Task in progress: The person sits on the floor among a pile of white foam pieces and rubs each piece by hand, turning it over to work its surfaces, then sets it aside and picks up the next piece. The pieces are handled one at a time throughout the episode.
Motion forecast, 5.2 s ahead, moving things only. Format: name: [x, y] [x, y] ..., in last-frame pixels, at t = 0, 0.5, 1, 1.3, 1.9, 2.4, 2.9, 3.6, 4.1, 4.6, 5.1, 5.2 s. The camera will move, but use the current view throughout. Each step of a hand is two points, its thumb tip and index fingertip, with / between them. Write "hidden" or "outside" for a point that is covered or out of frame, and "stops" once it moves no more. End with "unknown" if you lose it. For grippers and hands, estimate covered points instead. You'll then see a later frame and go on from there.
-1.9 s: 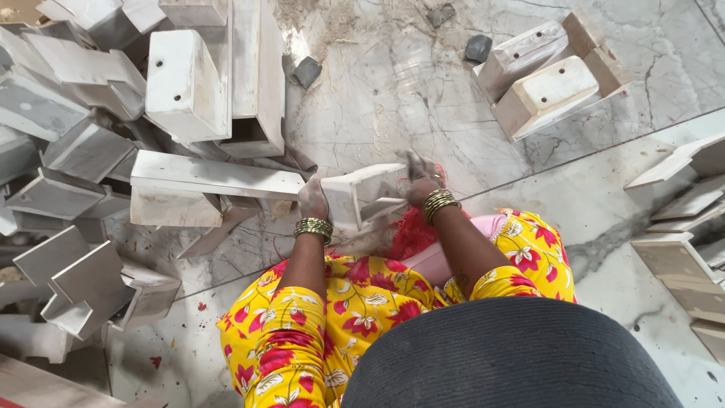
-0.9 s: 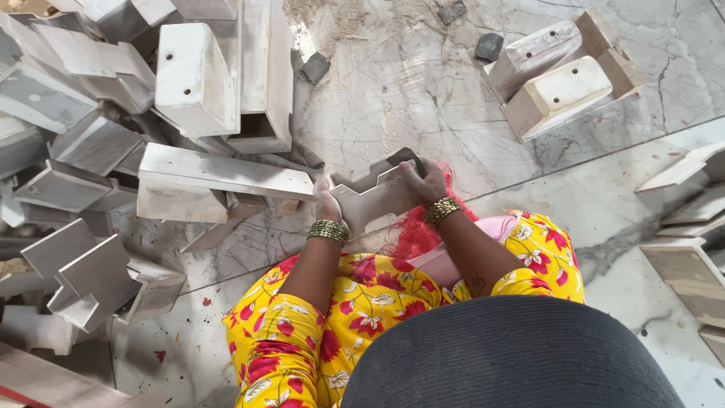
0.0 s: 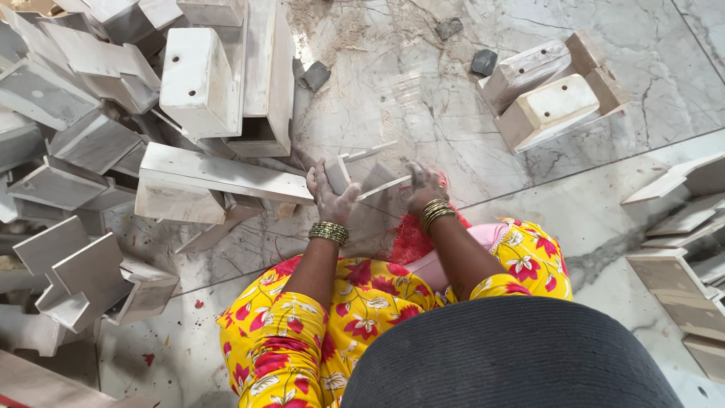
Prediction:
white notched foam holder: [367, 181] [372, 185] [378, 184] [381, 187] [384, 192] [373, 182] [378, 181] [370, 176] [378, 185] [364, 186] [352, 198] [363, 198]
folded gray sandpaper: [409, 171] [413, 176] [402, 159] [432, 177] [395, 162] [402, 149] [409, 159] [385, 169] [413, 164] [385, 166] [367, 177] [353, 184]
left hand: [358, 186]/[320, 158] [364, 191]/[329, 157] [381, 206]/[354, 159] [375, 214]/[358, 161] [395, 226]/[365, 167] [383, 204]/[336, 155] [389, 198]/[352, 160] [373, 177]/[338, 168] [350, 171]/[354, 186] [354, 178]/[320, 159] [329, 180]/[324, 168] [338, 178]/[333, 167]
right hand: [412, 192]/[412, 159] [415, 199]/[405, 167] [399, 190]/[397, 148] [426, 190]/[445, 155] [388, 178]/[392, 150] [395, 165]/[393, 138] [410, 177]/[400, 151] [388, 190]/[383, 162] [413, 175]/[410, 145] [389, 174]/[379, 153] [370, 187]/[360, 168] [364, 200]/[353, 172]

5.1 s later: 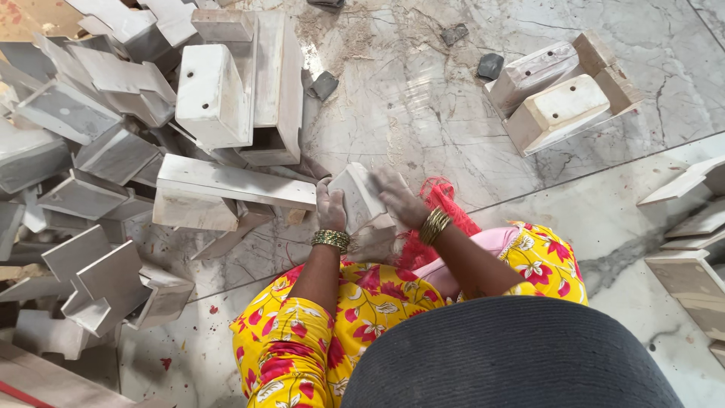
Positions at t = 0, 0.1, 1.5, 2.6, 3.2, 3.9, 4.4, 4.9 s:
white notched foam holder: [362, 204] [373, 204] [595, 224] [623, 242] [620, 249] [620, 249] [657, 235] [684, 226]
white notched foam holder: [693, 182] [693, 182] [693, 182] [693, 182] [688, 197] [711, 215] outside outside
folded gray sandpaper: [376, 182] [362, 190] [634, 247] [646, 261] [718, 175] [673, 219] [612, 216] [635, 197]
left hand: [339, 187]/[334, 175] [348, 185]/[342, 174] [407, 238]/[403, 209] [384, 261]/[386, 241] [378, 267]/[379, 248] [377, 269]/[378, 249] [379, 265]/[379, 244] [392, 246]/[390, 226]
right hand: [379, 193]/[369, 175] [373, 205]/[362, 178] [619, 244]/[641, 222] [642, 267]/[670, 247] [706, 184]/outside [670, 220]/[680, 213] [602, 232]/[629, 205] [623, 208]/[648, 188]

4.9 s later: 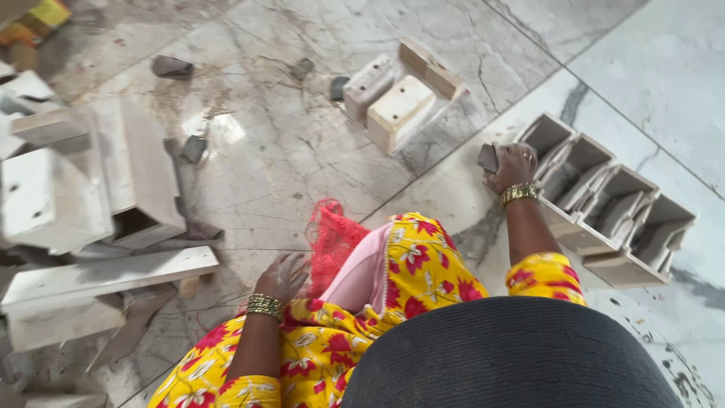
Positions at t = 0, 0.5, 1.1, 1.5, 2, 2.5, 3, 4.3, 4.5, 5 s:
white notched foam holder: [521, 170] [496, 176] stops
white notched foam holder: [134, 323] [134, 323] [110, 307] [127, 289] [165, 277] [194, 289] [171, 262] [283, 246] [282, 235] [299, 239]
long white foam shelf with box: [96, 295] [96, 295] [73, 274] [93, 259] [113, 241] [121, 239] [90, 276] [123, 303] stops
folded gray sandpaper: [488, 158] [268, 251] [196, 257] [196, 228] [213, 212] [223, 207] hidden [304, 192] [301, 191] [322, 175]
left hand: [306, 272]/[299, 254] [261, 245]/[241, 224] [111, 291]/[82, 301] [161, 274]/[148, 279] [183, 267]/[184, 267] [176, 307]/[178, 295] [166, 285]/[158, 270] [293, 256]/[260, 223] [265, 237]/[254, 233] [298, 269]/[295, 264]
right hand: [484, 169]/[494, 147] [275, 266]/[252, 240] [205, 267]/[185, 237] [188, 241]/[190, 213] [204, 220]/[212, 201] [214, 216]/[217, 201] [196, 246]/[192, 236] [302, 202]/[301, 184] [289, 202]/[286, 189] [306, 192]/[312, 172]

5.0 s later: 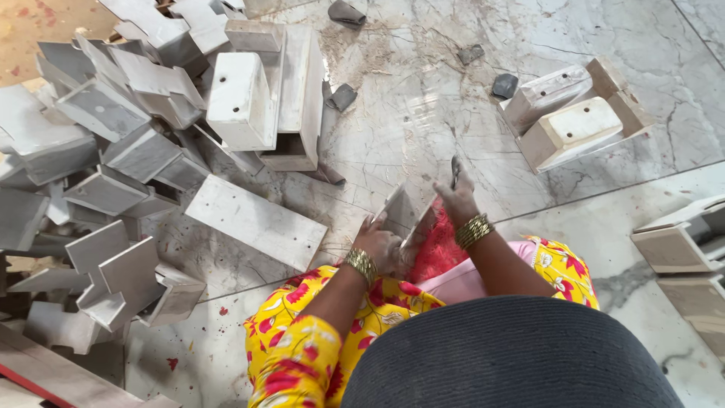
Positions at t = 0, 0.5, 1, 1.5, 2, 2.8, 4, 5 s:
white notched foam holder: [406, 224] [390, 235] [387, 229] [378, 229] [382, 223] [377, 222] [394, 197] [385, 191]
folded gray sandpaper: [455, 171] [365, 222] [368, 225] [403, 213] [416, 204] [407, 203] [406, 172] [401, 200]
left hand: [397, 253]/[394, 247] [355, 201]/[359, 213] [345, 197]/[348, 214] [343, 192]/[348, 206] [346, 187]/[350, 201] [330, 184]/[340, 205] [386, 208]/[379, 204] [386, 212]/[386, 193]
right hand: [435, 182]/[444, 165] [374, 262]/[368, 224] [367, 261]/[372, 221] [385, 226]/[398, 192] [399, 226]/[399, 198] [405, 228]/[400, 194] [396, 210]/[396, 184] [412, 226]/[399, 195]

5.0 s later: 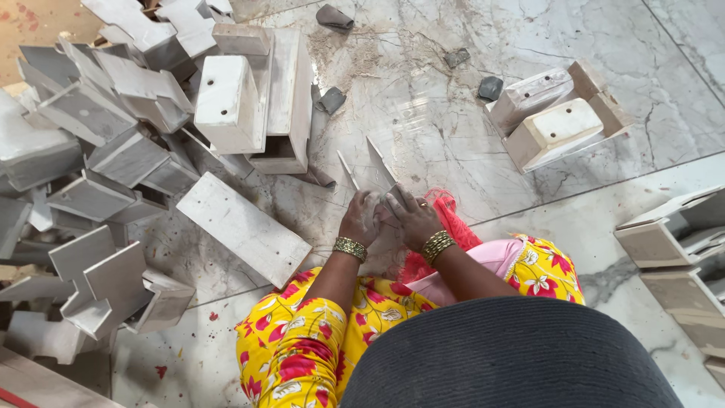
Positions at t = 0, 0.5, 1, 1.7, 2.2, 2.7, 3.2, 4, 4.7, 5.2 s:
white notched foam holder: [376, 193] [382, 194] [375, 192] [377, 193] [378, 195] [378, 197] [386, 188] [387, 201] [393, 203] [394, 201]
folded gray sandpaper: [392, 201] [382, 208] [378, 208] [379, 209] [395, 198] [385, 215] [394, 201] [394, 212] [399, 207] [400, 216]
left hand: [377, 213]/[377, 194] [378, 212]/[376, 190] [375, 212]/[372, 194] [372, 215]/[372, 199] [383, 218]/[375, 200] [377, 218]/[368, 204] [385, 214]/[382, 196] [389, 229]/[375, 198] [389, 233]/[354, 184] [390, 230]/[356, 185]

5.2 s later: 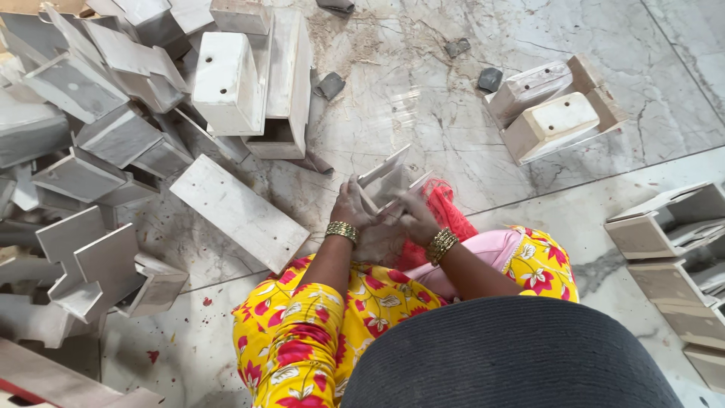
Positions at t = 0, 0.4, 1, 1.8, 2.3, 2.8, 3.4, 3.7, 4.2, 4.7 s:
white notched foam holder: [391, 190] [391, 194] [392, 196] [387, 189] [382, 190] [387, 193] [391, 185] [404, 185] [392, 208] [392, 208]
folded gray sandpaper: [397, 205] [389, 206] [437, 177] [428, 170] [407, 175] [366, 222] [395, 197] [379, 190] [416, 176] [416, 175]
left hand: [386, 219]/[352, 173] [381, 222]/[355, 174] [380, 225]/[355, 179] [385, 219]/[351, 175] [382, 228]/[352, 174] [373, 209]/[356, 169] [379, 217]/[372, 188] [386, 204]/[371, 191] [371, 186]/[364, 199] [368, 186]/[365, 197]
right hand: [400, 214]/[387, 185] [393, 231]/[389, 195] [438, 204]/[426, 168] [423, 199]/[424, 158] [406, 204]/[405, 170] [383, 252]/[356, 215] [395, 225]/[386, 188] [392, 221]/[388, 186] [402, 183]/[414, 163] [392, 183]/[399, 160]

